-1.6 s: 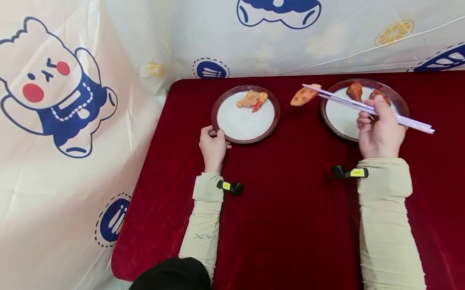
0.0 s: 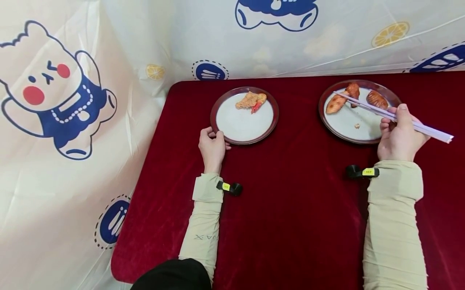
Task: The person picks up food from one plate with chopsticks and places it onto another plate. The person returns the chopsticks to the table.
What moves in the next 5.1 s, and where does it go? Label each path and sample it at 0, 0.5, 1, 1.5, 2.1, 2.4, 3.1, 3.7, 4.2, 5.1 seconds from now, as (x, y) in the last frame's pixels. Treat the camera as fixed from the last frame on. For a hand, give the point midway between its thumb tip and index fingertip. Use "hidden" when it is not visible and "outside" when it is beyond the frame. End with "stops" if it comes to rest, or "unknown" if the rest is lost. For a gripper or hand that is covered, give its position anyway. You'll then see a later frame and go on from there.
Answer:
pair of lavender chopsticks: (392, 116) (397, 113) (395, 116) (391, 116) (390, 114) (374, 112) (312, 117) (310, 115) (315, 113) (305, 117)
right hand: (401, 107) (403, 101) (402, 101) (391, 103) (392, 103) (374, 99) (300, 107) (299, 103) (310, 99) (298, 106)

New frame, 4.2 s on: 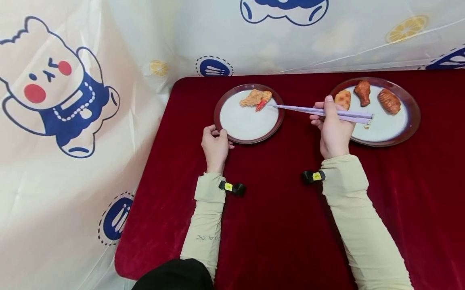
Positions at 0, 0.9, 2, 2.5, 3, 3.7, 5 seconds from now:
pair of lavender chopsticks: (323, 113) (311, 117) (300, 117) (317, 114) (310, 114) (299, 119) (311, 115)
pale breaded chicken drumstick: (251, 98) (251, 98) (248, 98) (254, 107) (252, 110) (245, 119) (253, 119)
curled red-tailed shrimp: (266, 97) (266, 97) (261, 98) (268, 107) (266, 107) (258, 115) (263, 114)
right hand: (318, 98) (305, 105) (296, 108) (306, 103) (299, 103) (288, 107) (296, 102)

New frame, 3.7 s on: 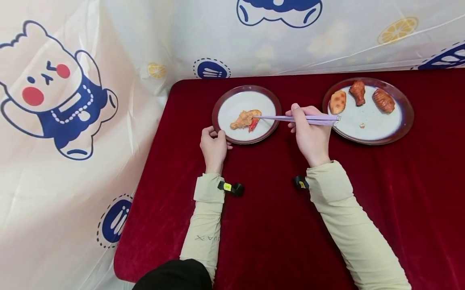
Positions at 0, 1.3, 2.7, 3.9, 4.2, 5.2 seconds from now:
pair of lavender chopsticks: (296, 119) (307, 114) (279, 128) (274, 129) (275, 128) (285, 124)
pale breaded chicken drumstick: (243, 120) (250, 120) (241, 119) (246, 114) (247, 113) (249, 107)
curled red-tailed shrimp: (256, 115) (260, 114) (248, 115) (252, 111) (254, 111) (246, 108)
right hand: (285, 107) (292, 102) (272, 116) (262, 115) (262, 118) (271, 112)

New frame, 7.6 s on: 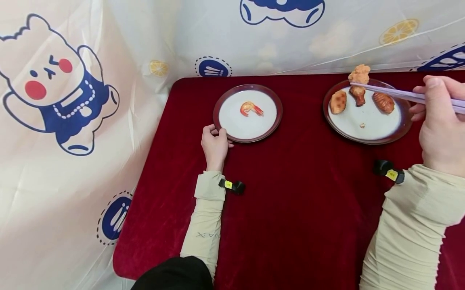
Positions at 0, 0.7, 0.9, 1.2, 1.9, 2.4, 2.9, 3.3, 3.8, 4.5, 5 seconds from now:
pair of lavender chopsticks: (414, 97) (412, 106) (412, 107) (409, 111) (408, 114) (407, 116) (409, 116) stops
pale breaded chicken drumstick: (359, 78) (356, 98) (357, 100) (352, 110) (351, 116) (350, 121) stops
right hand: (422, 77) (407, 85) (405, 87) (399, 91) (393, 95) (392, 98) (396, 99) (399, 99) (398, 99) (396, 98) (408, 90)

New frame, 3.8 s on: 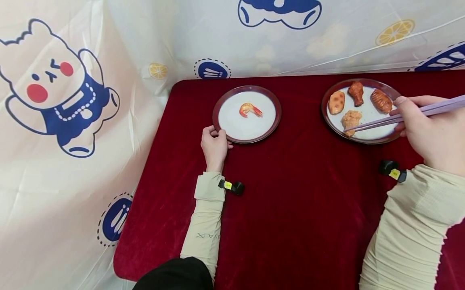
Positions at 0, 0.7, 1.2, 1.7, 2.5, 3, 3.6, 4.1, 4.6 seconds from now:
pair of lavender chopsticks: (407, 115) (406, 114) (409, 115) (410, 105) (339, 110) (301, 116) (287, 121) (282, 122) (287, 122)
right hand: (395, 99) (392, 98) (404, 90) (422, 80) (320, 95) (282, 107) (268, 116) stops

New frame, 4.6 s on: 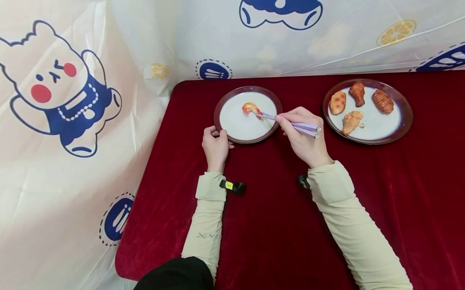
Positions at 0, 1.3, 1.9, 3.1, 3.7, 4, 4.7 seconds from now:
pair of lavender chopsticks: (288, 122) (306, 119) (293, 122) (293, 123) stops
curled red-tailed shrimp: (251, 107) (259, 114) (258, 114) stops
right hand: (270, 118) (286, 111) (276, 117) (276, 118) stops

